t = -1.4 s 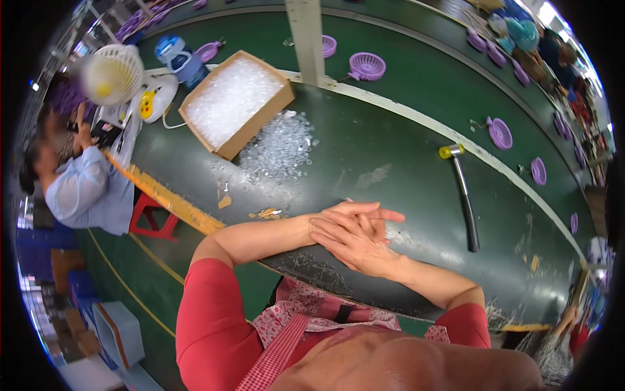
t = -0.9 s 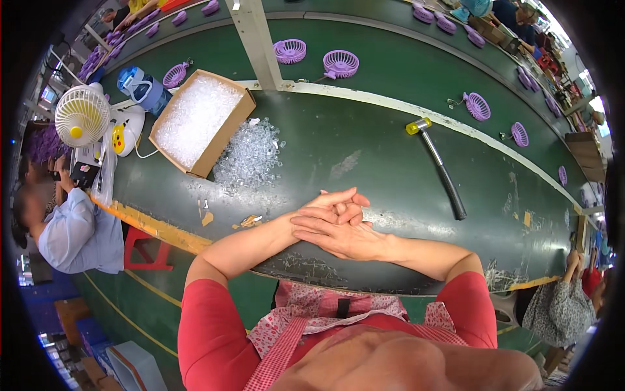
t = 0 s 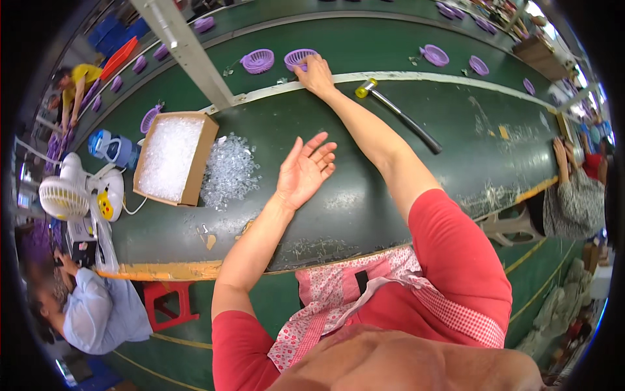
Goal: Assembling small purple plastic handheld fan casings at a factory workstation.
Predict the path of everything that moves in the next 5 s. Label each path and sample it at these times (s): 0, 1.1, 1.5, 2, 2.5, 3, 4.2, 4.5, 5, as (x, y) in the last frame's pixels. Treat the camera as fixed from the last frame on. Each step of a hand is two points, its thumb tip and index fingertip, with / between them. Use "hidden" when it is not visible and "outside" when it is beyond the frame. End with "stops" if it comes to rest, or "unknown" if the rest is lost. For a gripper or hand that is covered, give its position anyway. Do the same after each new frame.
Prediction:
purple plastic fan casing with wired circuit board: (301, 60) (282, 136) (300, 138) (327, 151) (329, 147) (326, 150) (326, 161) (321, 167) (325, 168)
yellow-headed mallet with black grip: (397, 111) (397, 111) (397, 111) (397, 111) (394, 111) (361, 121) (379, 125) stops
left hand: (296, 138)/(325, 134) (302, 152)/(307, 140) (311, 152)/(307, 147) (315, 150)/(302, 132) (330, 163)/(324, 142) (326, 162)/(319, 144) (289, 141)/(286, 138) (298, 143)/(300, 135) (306, 147)/(307, 136)
right hand: (293, 69)/(301, 63) (316, 156)/(316, 151) (324, 144)/(316, 140) (329, 122)/(328, 122) (383, 109)/(386, 98) (350, 119)/(353, 121) (336, 134)/(335, 130) (326, 140)/(323, 132) (329, 140)/(326, 133)

